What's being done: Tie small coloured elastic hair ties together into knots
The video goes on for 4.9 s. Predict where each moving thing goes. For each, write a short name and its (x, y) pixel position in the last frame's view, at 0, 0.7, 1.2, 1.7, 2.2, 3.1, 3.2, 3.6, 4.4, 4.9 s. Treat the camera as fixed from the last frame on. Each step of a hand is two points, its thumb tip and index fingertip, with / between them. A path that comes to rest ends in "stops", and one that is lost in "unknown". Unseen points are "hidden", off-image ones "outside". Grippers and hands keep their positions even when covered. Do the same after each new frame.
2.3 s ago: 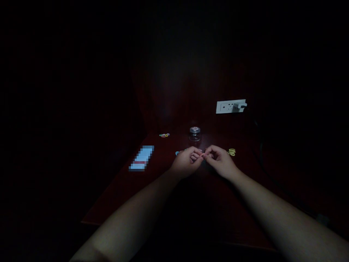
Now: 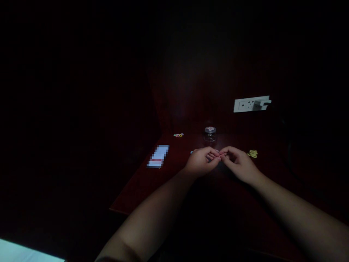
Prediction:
left hand: (220, 159)/(219, 157) (219, 162)/(219, 158) (217, 160)/(217, 160) (215, 159)/(216, 158) (214, 161)/(213, 161) (214, 159)/(213, 161) (214, 160)/(213, 160) (215, 160)/(214, 159) (216, 161)/(216, 161) (212, 157)/(213, 156)
right hand: (220, 156)/(220, 157) (219, 157)/(220, 159) (217, 158)/(221, 161) (217, 158)/(219, 160) (219, 158)/(221, 160) (219, 157)/(220, 158) (219, 158)/(219, 160) (217, 160)/(219, 162) (217, 164)/(220, 165) (218, 164)/(222, 168)

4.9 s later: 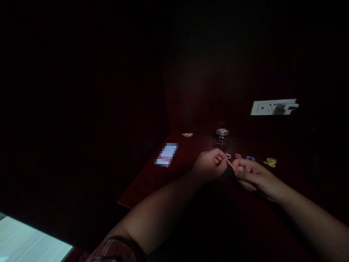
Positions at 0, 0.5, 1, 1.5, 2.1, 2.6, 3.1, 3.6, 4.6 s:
left hand: (226, 161)/(226, 161) (230, 164)/(229, 162) (230, 162)/(230, 160) (230, 164)/(230, 159) (230, 162)/(229, 159) (230, 164)/(231, 160) (230, 164)/(231, 162) (230, 164)/(229, 163) (233, 168)/(229, 166)
right hand: (233, 170)/(236, 175) (232, 165)/(234, 167) (233, 164)/(234, 162) (233, 162)/(231, 162) (236, 161)/(235, 162) (234, 163)/(233, 163) (233, 164)/(234, 165) (233, 165)/(234, 166) (232, 166)/(237, 167)

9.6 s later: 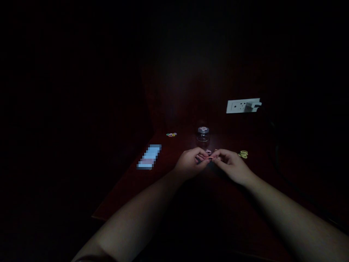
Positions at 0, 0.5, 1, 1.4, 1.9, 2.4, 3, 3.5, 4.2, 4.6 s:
orange-pink elastic hair tie: (210, 158) (210, 158) (211, 160) (212, 157) (213, 169) (212, 164) (212, 161) (212, 159) (213, 156) (213, 156)
left hand: (210, 161)/(208, 158) (209, 161)/(209, 159) (209, 161)/(209, 160) (208, 158)/(209, 159) (211, 168)/(212, 168) (210, 159)/(210, 160) (212, 162)/(210, 160) (211, 161)/(211, 154) (211, 158)/(212, 154) (211, 158)/(211, 154)
right hand: (212, 159)/(211, 160) (211, 161)/(212, 162) (211, 161)/(212, 165) (215, 156)/(215, 159) (210, 171)/(216, 175) (210, 169)/(215, 173) (212, 162)/(216, 168) (213, 158)/(215, 163) (213, 158)/(215, 153) (213, 158)/(213, 155)

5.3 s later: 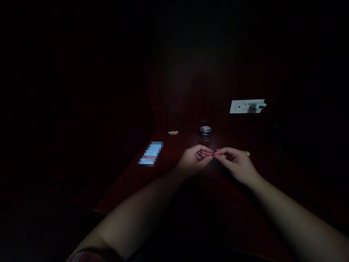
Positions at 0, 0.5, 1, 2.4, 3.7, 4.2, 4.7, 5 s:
orange-pink elastic hair tie: (214, 155) (215, 155) (211, 163) (212, 162) stops
left hand: (212, 158)/(211, 152) (212, 157)/(212, 158) (211, 164)/(210, 164) (212, 163)/(210, 163) (213, 164)/(212, 160) (212, 161)/(211, 157) stops
right hand: (215, 156)/(214, 155) (217, 155)/(217, 156) (210, 165)/(213, 169) (212, 163)/(214, 165) stops

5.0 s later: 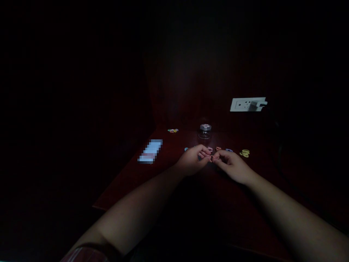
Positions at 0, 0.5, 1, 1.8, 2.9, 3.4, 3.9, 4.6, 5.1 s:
left hand: (211, 159)/(211, 156) (213, 161)/(210, 157) (215, 164)/(213, 163) (210, 158)/(210, 158) (213, 158)/(213, 153) (214, 159)/(215, 152) (211, 156)/(211, 154) (211, 157)/(210, 157) (212, 159)/(209, 159)

